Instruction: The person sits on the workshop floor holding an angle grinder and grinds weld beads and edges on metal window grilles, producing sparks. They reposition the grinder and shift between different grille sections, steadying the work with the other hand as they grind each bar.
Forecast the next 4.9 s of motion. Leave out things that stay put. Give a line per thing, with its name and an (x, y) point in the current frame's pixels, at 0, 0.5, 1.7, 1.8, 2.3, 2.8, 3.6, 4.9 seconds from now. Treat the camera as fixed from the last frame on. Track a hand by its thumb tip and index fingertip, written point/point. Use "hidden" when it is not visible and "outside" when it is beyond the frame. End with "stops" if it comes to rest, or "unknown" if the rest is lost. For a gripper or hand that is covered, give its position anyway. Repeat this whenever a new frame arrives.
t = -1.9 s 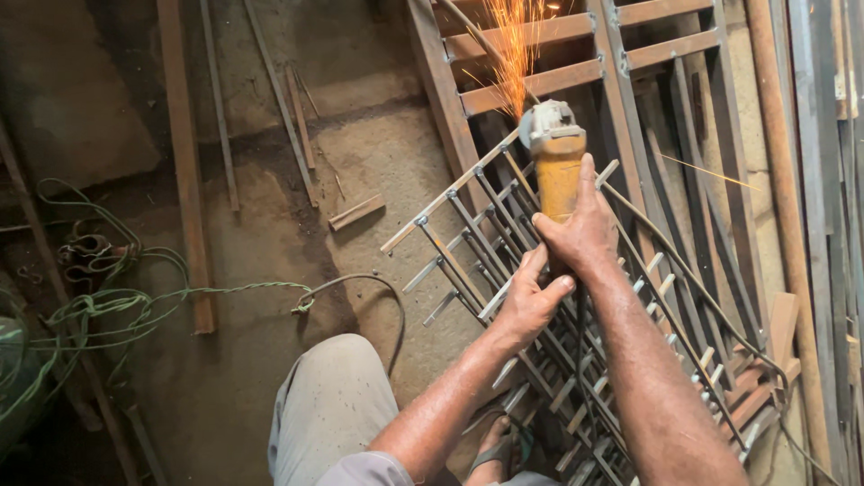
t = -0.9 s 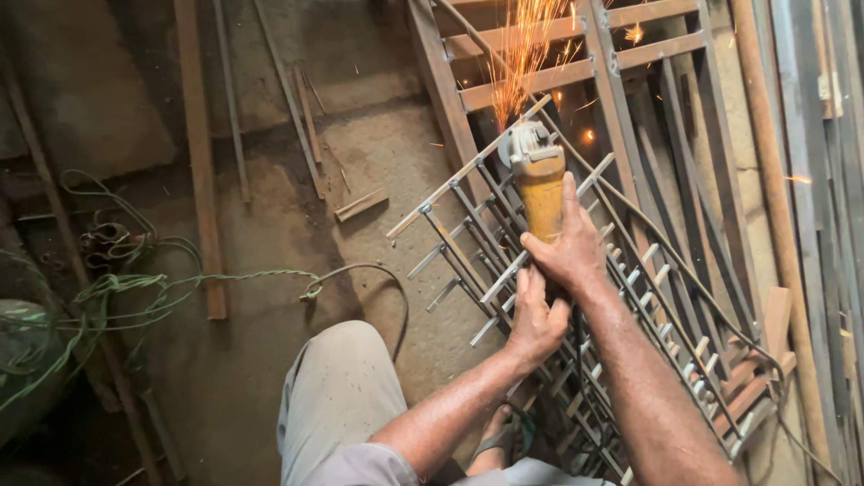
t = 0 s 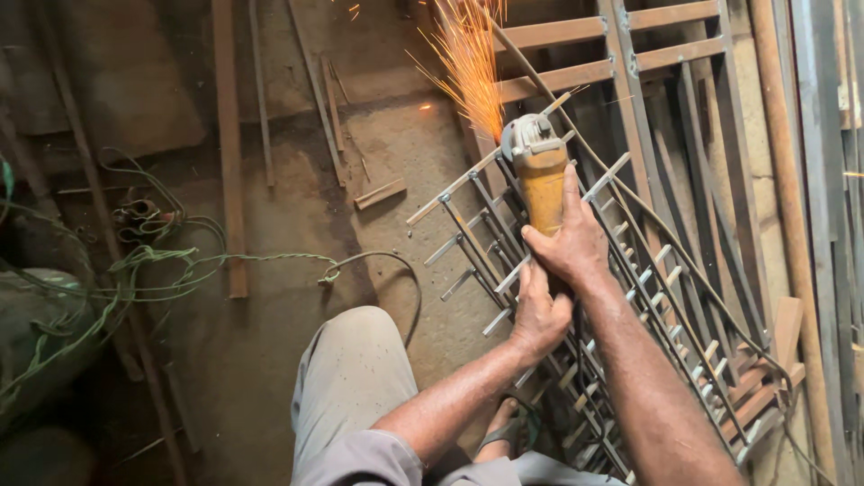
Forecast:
yellow angle grinder: (541, 182) (544, 186) (520, 218) (520, 211) (496, 220) (489, 232) (493, 228) (716, 402)
welded metal window grille: (645, 300) (645, 300) (645, 300) (645, 300) (645, 300) (645, 300) (645, 300) (617, 346)
left hand: (564, 291)/(555, 253) (566, 296)/(555, 257) (554, 327)/(539, 290) (553, 325)/(537, 285) (545, 322)/(524, 288) (552, 331)/(515, 293) (546, 328)/(519, 296) (549, 351)/(545, 322)
right hand: (525, 231)/(577, 160) (527, 234)/(579, 163) (509, 267)/(555, 190) (509, 267)/(553, 192) (491, 277)/(528, 197) (489, 284)/(521, 202) (484, 283)/(521, 199) (701, 422)/(722, 373)

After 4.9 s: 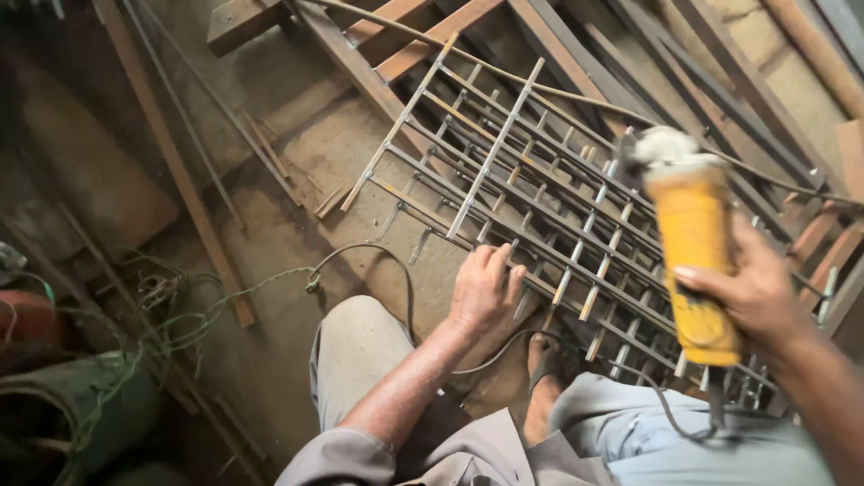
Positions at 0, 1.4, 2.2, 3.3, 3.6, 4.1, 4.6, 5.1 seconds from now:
yellow angle grinder: (693, 250) (770, 282) (765, 341) (701, 332) (558, 234) (461, 211) (459, 212) (458, 221)
welded metal window grille: (591, 240) (630, 224) (677, 256) (618, 228) stops
left hand: (521, 269)/(507, 244) (463, 134)/(401, 138) (538, 248)/(526, 213) (492, 425)/(472, 405) (542, 261)/(572, 283) (497, 239)/(527, 241) (497, 241)/(525, 239) (501, 245)/(528, 243)
right hand: (680, 275)/(693, 221) (766, 310)/(753, 274) (764, 373)/(758, 323) (686, 366)/(698, 310) (543, 270)/(575, 186) (499, 252)/(470, 182) (494, 258)/(465, 183) (494, 264)/(463, 191)

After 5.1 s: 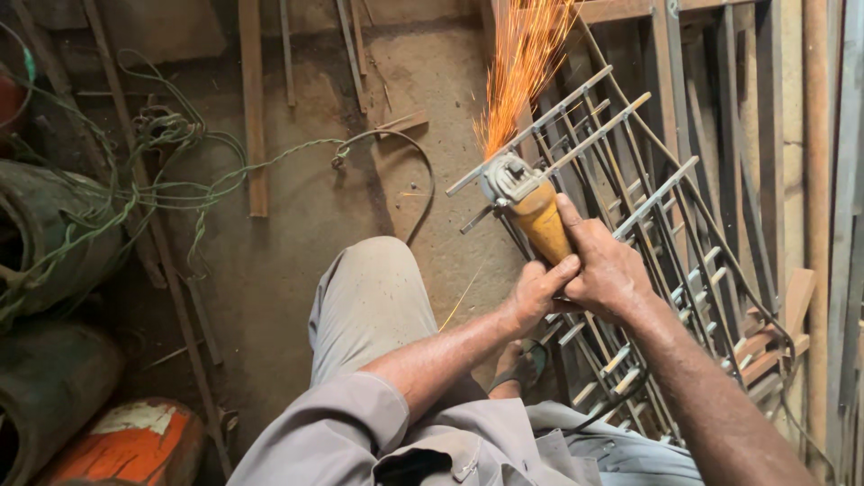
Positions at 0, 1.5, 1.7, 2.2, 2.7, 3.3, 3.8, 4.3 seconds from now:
yellow angle grinder: (536, 216) (557, 189) (561, 194) (561, 192) (558, 188) (582, 180) (575, 178) (585, 180)
left hand: (570, 259)/(583, 265) (576, 233)/(587, 257) (579, 240)/(591, 261) (581, 236)/(588, 261) (577, 232)/(585, 254) (592, 269)/(593, 219) stops
right hand: (555, 273)/(565, 192) (566, 242)/(589, 166) (574, 247)/(595, 174) (571, 245)/(593, 171) (568, 240)/(591, 165) (561, 221)/(618, 147) (562, 223)/(612, 149) (565, 223)/(620, 151)

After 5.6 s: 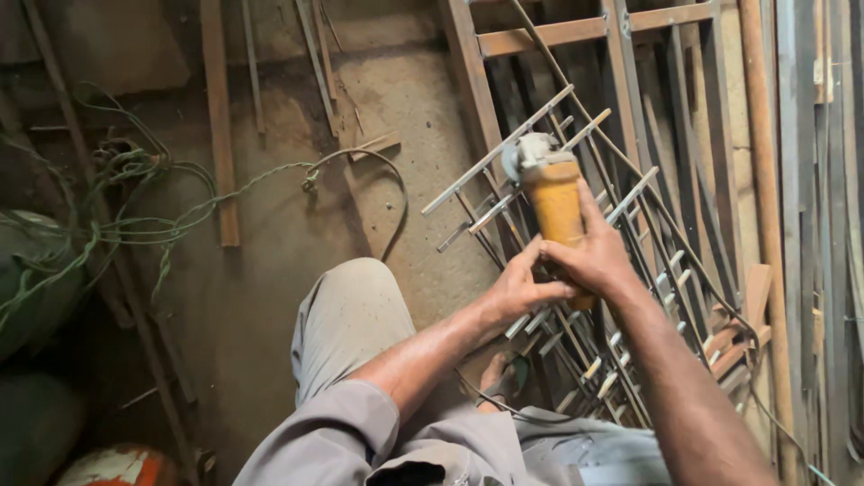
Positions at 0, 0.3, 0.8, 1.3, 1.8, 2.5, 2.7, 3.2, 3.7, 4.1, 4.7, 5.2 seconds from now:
yellow angle grinder: (558, 205) (614, 242) (624, 191) (624, 164) (600, 166) (569, 168) (572, 169) (567, 164) (572, 164) (566, 162) (563, 161) (603, 147)
left hand: (571, 290)/(566, 252) (601, 329)/(591, 250) (632, 270)/(619, 216) (618, 238)/(603, 205) (617, 252)/(610, 224) (602, 247)/(598, 222) (604, 249)/(600, 225) (601, 246)/(595, 218) (605, 246)/(603, 222) (604, 243)/(600, 216) (600, 243)/(597, 219) (638, 233)/(619, 185)
right hand: (545, 246)/(585, 175) (601, 264)/(625, 199) (604, 199)/(617, 151) (600, 182)/(635, 137) (585, 209)/(627, 140) (562, 210)/(600, 143) (564, 212)/(602, 145) (560, 209)/(596, 142) (562, 209)/(601, 144) (560, 205)/(596, 138) (557, 209)/(591, 141) (586, 184)/(636, 123)

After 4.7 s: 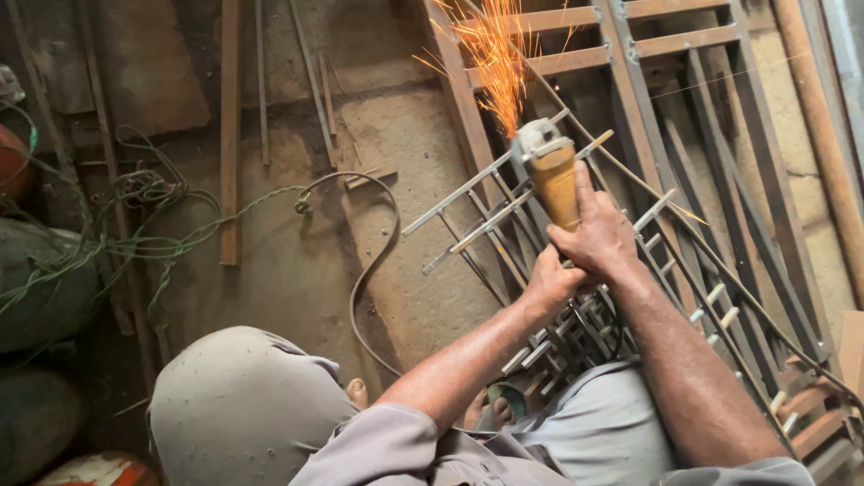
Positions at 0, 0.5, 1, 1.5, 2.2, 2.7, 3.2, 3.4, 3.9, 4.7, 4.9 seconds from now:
yellow angle grinder: (553, 181) (596, 164) (581, 161) (580, 169) stops
left hand: (598, 267)/(598, 242) (639, 254)/(618, 204) (619, 252)/(604, 211) (617, 256)/(602, 212) (618, 250)/(603, 213) (618, 258)/(604, 221) (617, 256)/(604, 225) (612, 252)/(601, 219) (609, 250)/(597, 222) stops
right hand: (552, 232)/(584, 159) (581, 204)/(632, 138) (566, 207)/(612, 140) (566, 211)/(612, 144) (562, 210)/(607, 142) (565, 215)/(611, 149) (565, 213)/(611, 147) (561, 209)/(609, 143) stops

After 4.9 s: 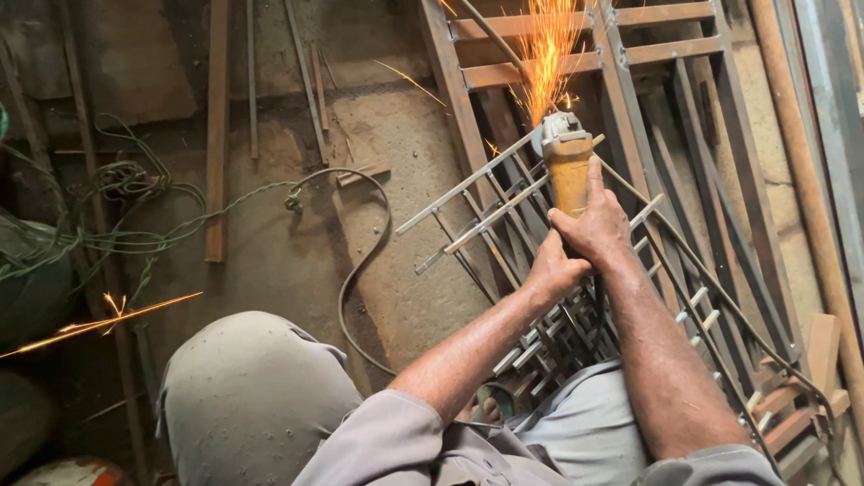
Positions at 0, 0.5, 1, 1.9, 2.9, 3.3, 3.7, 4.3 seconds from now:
yellow angle grinder: (570, 173) (534, 183) (511, 191) (786, 430) (717, 371) (710, 368) (703, 362) (671, 250)
welded metal window grille: (675, 319) (675, 319) (675, 319) (675, 319) (675, 319) (649, 389) (701, 414) (689, 361)
welded metal window grille: (621, 297) (621, 297) (621, 297) (621, 297) (596, 328) (607, 344) (658, 380) (647, 343)
left hand: (602, 260)/(586, 227) (582, 262)/(564, 234) (573, 269)/(549, 245) outside/(726, 411) (506, 201)/(443, 180) (518, 230)/(443, 201) (578, 300)/(513, 256) (541, 292)/(518, 266)
right hand: (550, 216)/(599, 150) (528, 228)/(561, 150) (514, 238)/(534, 159) (773, 442)/(766, 415) (723, 386)/(670, 351) (715, 381)/(667, 351) (708, 378)/(661, 346) (660, 259)/(649, 245)

